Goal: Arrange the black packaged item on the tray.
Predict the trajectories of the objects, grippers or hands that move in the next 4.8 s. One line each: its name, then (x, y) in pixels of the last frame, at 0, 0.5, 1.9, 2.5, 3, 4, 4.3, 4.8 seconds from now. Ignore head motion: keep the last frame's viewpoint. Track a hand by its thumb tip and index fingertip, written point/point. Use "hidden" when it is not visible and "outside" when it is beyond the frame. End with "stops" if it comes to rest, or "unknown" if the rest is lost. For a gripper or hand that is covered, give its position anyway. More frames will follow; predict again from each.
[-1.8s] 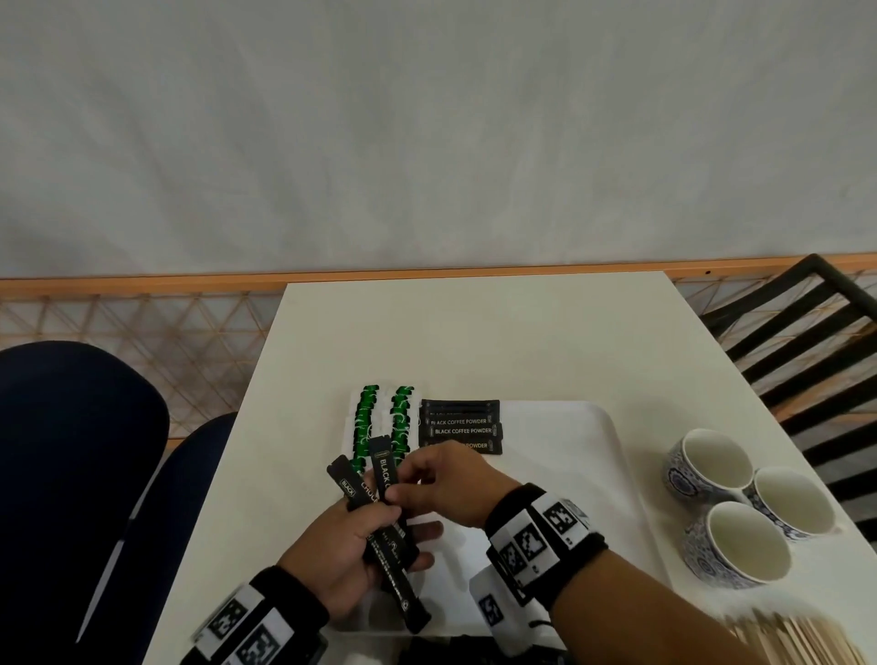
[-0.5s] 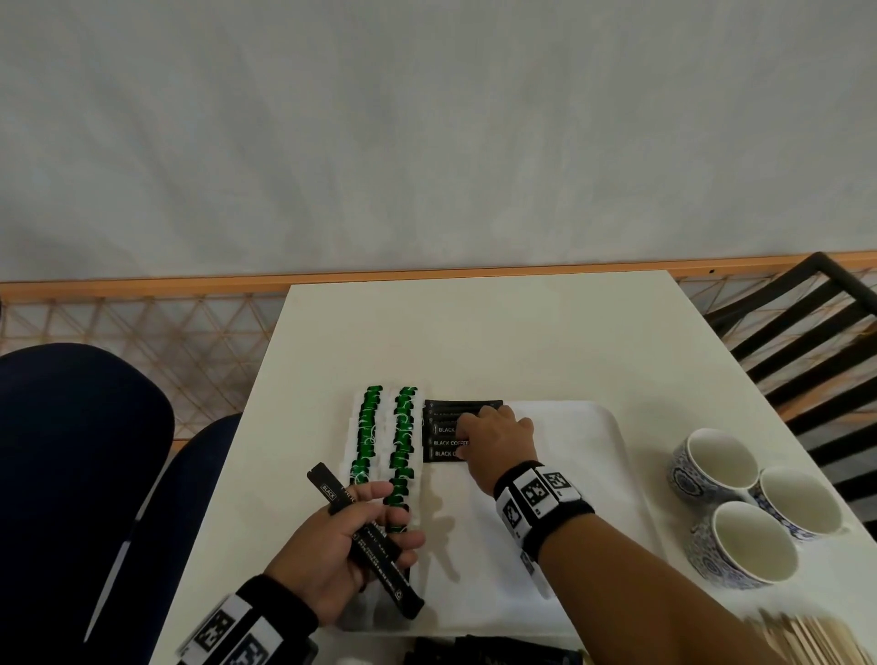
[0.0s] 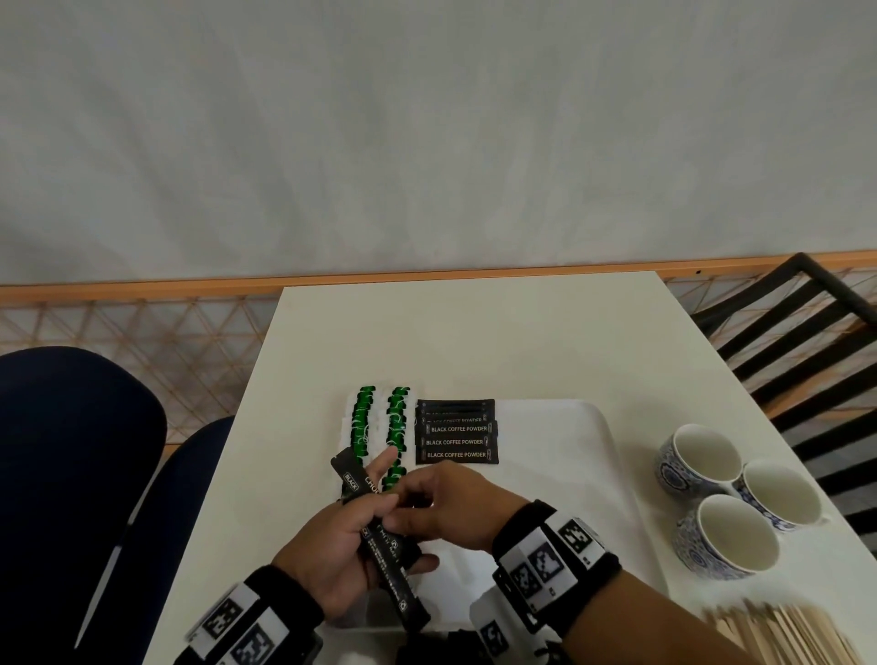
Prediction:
black coffee stick sachet: (380, 542) (456, 467) (449, 465) (461, 464) stops
black coffee stick sachet: (401, 547) (366, 557) (365, 557) (389, 527) (406, 517) (448, 473) (455, 483) (455, 483)
left hand: (401, 502)/(410, 450) (366, 487)/(391, 488) (365, 490)/(392, 493) (335, 450)/(394, 450) (384, 520)/(391, 510) (363, 517)/(374, 508) (368, 577)/(362, 587) outside
right hand: (380, 522)/(383, 519) (479, 482)/(474, 476) (458, 454)/(457, 444) (384, 532)/(387, 524) (419, 519)/(420, 510) (453, 461)/(455, 452) (446, 501)/(450, 488) outside/(519, 653)

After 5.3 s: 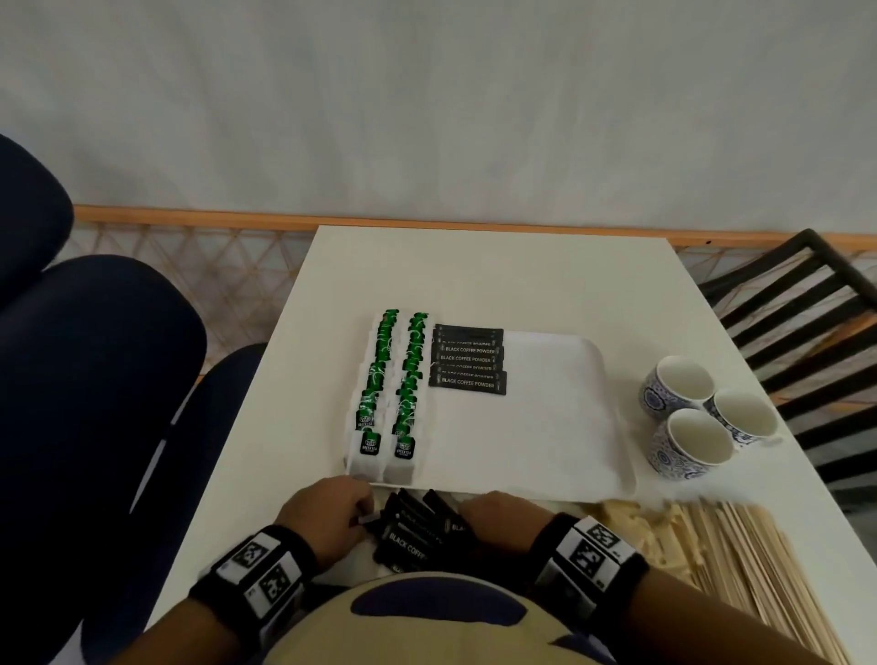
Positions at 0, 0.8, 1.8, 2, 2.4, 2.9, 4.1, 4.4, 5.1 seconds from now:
black coffee stick sachet: hidden hidden (507, 462) (498, 427) (461, 348) (446, 379) (474, 383) (473, 381) (490, 388)
black coffee stick sachet: hidden hidden (406, 417) (403, 429) (424, 462) (406, 446) (401, 444) stops
black coffee stick sachet: hidden hidden hidden (350, 383) (393, 381) (376, 378) (362, 383) stops
black coffee stick sachet: hidden hidden hidden (377, 441) (394, 457) (371, 442) (368, 444) stops
black coffee stick sachet: hidden (411, 434) (337, 395) (332, 386) (370, 385) (357, 379) (344, 386) stops
left hand: (370, 518)/(371, 511) (423, 506)/(409, 458) (387, 401)/(390, 408) (380, 396)/(390, 398) (422, 416)/(431, 415) (402, 398)/(407, 402) (384, 406)/(399, 413) (384, 409)/(400, 418) (380, 410)/(387, 417)
right hand: (465, 525)/(473, 525) (450, 455)/(458, 452) (417, 431)/(438, 447) (457, 356)/(460, 389) (507, 297)/(489, 346) (438, 398)/(431, 400) (481, 403)/(479, 401) (485, 407)/(476, 401) (482, 423)/(487, 414)

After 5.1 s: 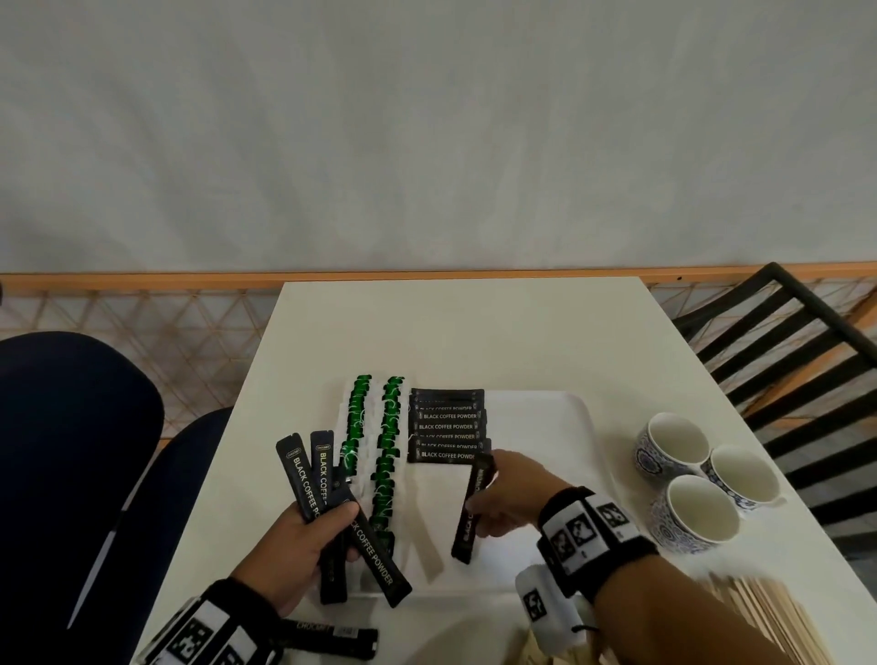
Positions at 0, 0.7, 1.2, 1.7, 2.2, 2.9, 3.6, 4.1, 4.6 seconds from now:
black coffee stick sachet: (473, 509) (469, 522) (450, 477) (441, 466) (440, 461) (433, 464) (433, 464) hidden hidden
black coffee stick sachet: (373, 550) (372, 559) (375, 555) (373, 558) (376, 556) (389, 529) (449, 482) (440, 474) hidden
black coffee stick sachet: (323, 480) (321, 483) (327, 480) (324, 480) (326, 479) (329, 468) (338, 471) (364, 493) (374, 493)
black coffee stick sachet: (333, 555) (330, 562) (333, 559) (331, 561) (334, 560) (338, 548) (330, 568) (337, 550) (346, 539)
black coffee stick sachet: (303, 487) (299, 490) (304, 486) (301, 489) (305, 488) (311, 477) (322, 480) (318, 486) (325, 483)
left hand: (352, 509)/(360, 518) (350, 515)/(357, 525) (355, 513)/(359, 523) (352, 515)/(358, 525) (355, 514)/(360, 523) (364, 494)/(372, 513) (351, 479)/(367, 512) (348, 493)/(364, 513) (359, 491)/(368, 487)
right hand: (468, 510)/(473, 497) (469, 508)/(470, 491) (457, 473)/(454, 469) (443, 466)/(446, 451) (443, 453)/(445, 441) (414, 452)/(429, 453) (457, 475)/(464, 470) (445, 460)/(451, 451) (400, 479)/(402, 495)

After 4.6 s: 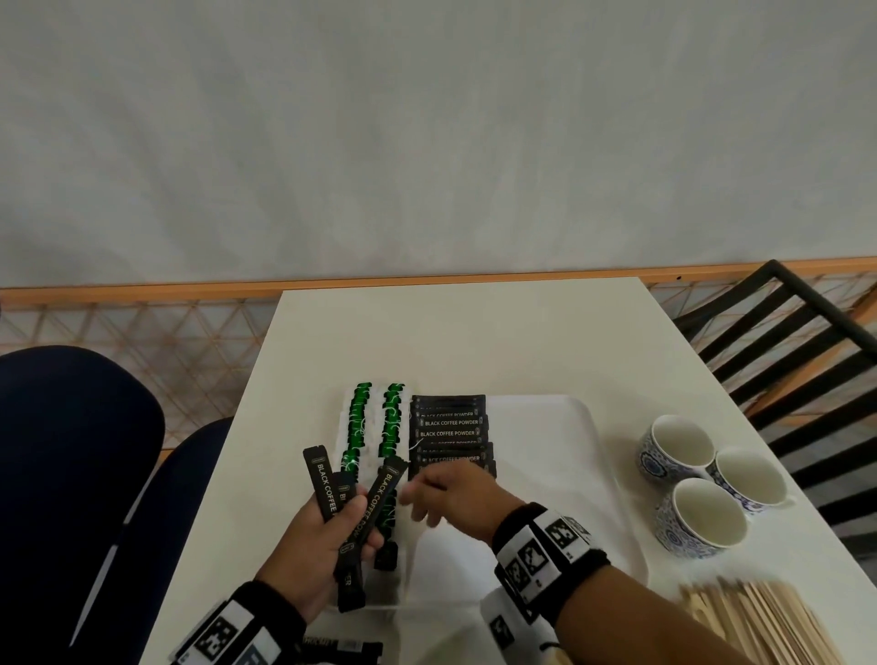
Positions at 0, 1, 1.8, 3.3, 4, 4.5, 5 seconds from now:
black coffee stick sachet: (375, 503) (445, 493) (444, 487) (451, 491) stops
black coffee stick sachet: (348, 551) (354, 570) (360, 564) (441, 503) (448, 499) stops
black coffee stick sachet: (326, 495) (337, 508) (333, 502) (332, 527) (372, 530) (452, 519) (447, 517)
left hand: (361, 503)/(369, 497) (356, 525)/(374, 527) (356, 516)/(373, 517) (338, 497)/(366, 507) (377, 539)/(372, 530) (364, 531)/(374, 538) (359, 528)/(369, 535)
right hand: (402, 489)/(404, 505) (460, 483)/(458, 481) (455, 479)/(451, 467) (445, 491)/(447, 481) (387, 529)/(393, 518) (463, 513)/(464, 508) (455, 505)/(458, 486)

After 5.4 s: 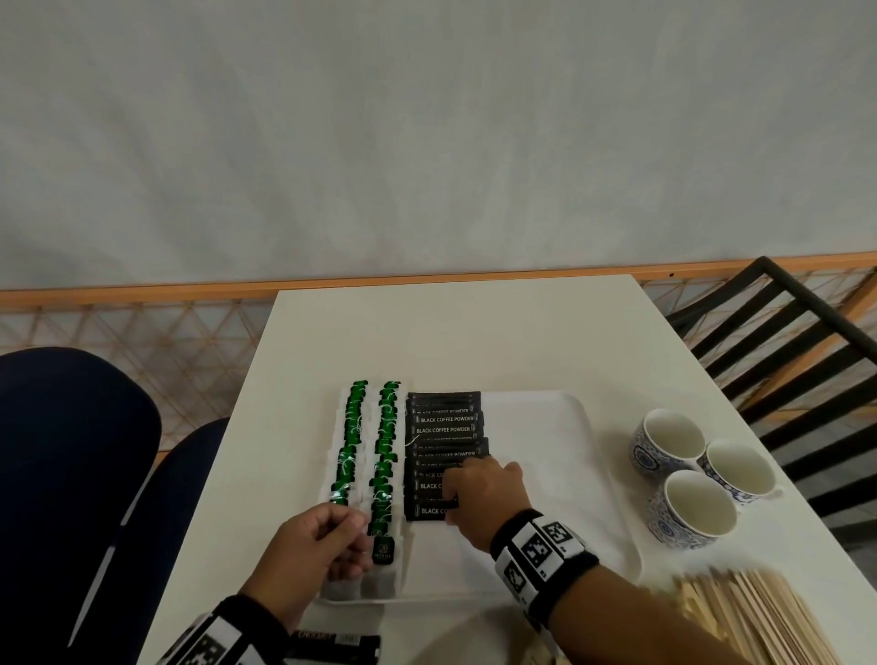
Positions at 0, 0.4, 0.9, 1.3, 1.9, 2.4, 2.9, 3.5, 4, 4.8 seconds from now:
black coffee stick sachet: hidden hidden hidden hidden hidden outside outside (485, 592) (442, 523) hidden
black coffee stick sachet: hidden hidden hidden hidden outside outside outside (373, 617) (373, 589) (375, 594)
black coffee stick sachet: hidden hidden outside outside (411, 657) (420, 652) (441, 647) (410, 649) stops
left hand: (356, 524)/(366, 529) (354, 524)/(362, 532) outside/(353, 630) outside outside outside outside (358, 610)/(365, 606) (357, 595)/(364, 589) (358, 591)/(367, 571)
right hand: (448, 506)/(448, 489) (444, 500)/(441, 484) outside/(408, 643) outside/(402, 636) outside outside outside (481, 570)/(486, 571) (459, 504)/(457, 506) (404, 526)/(405, 519)

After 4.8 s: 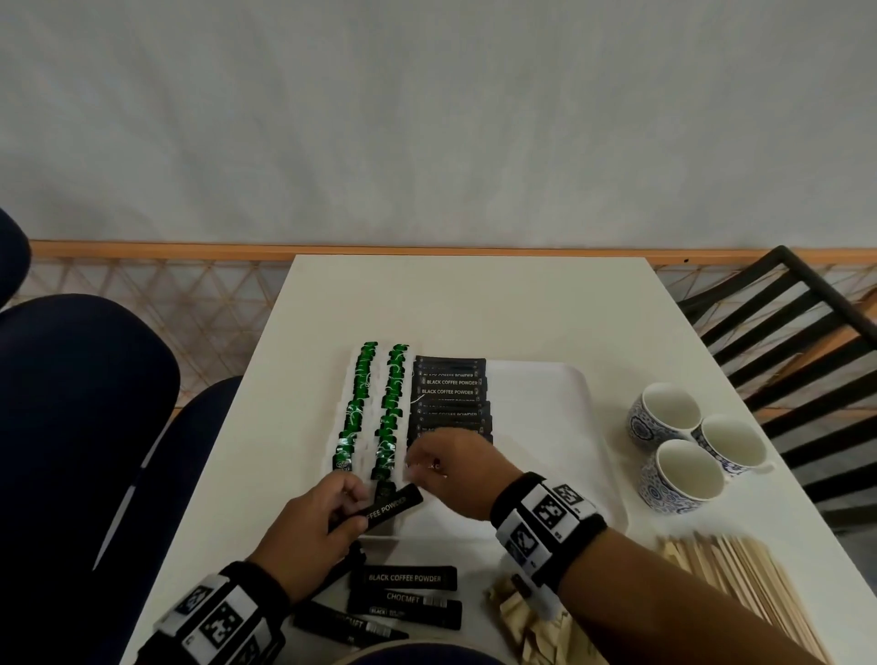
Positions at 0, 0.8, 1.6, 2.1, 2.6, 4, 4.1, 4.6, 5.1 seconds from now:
black coffee stick sachet: (377, 513) (449, 479) (442, 481) stops
black coffee stick sachet: (337, 572) (337, 572) (325, 572) (373, 531) (395, 522) (445, 495) stops
black coffee stick sachet: (406, 577) (406, 577) (406, 577) (406, 577) (406, 577) (405, 572) (396, 576) (409, 556) (452, 506)
left hand: (360, 524)/(370, 505) (344, 524)/(349, 515) (321, 588)/(306, 582) (366, 538)/(360, 539) (360, 519)/(368, 517) (387, 583)/(372, 570) (384, 583)/(369, 572) (391, 564)/(386, 553) (387, 586)/(374, 578)
right hand: (405, 469)/(408, 464) (464, 469)/(467, 465) (445, 471)/(449, 463) (387, 521)/(388, 532) (421, 521)/(420, 513) (424, 523)/(430, 517) (420, 561)/(421, 542) (426, 554)/(424, 542) (469, 497)/(469, 493)

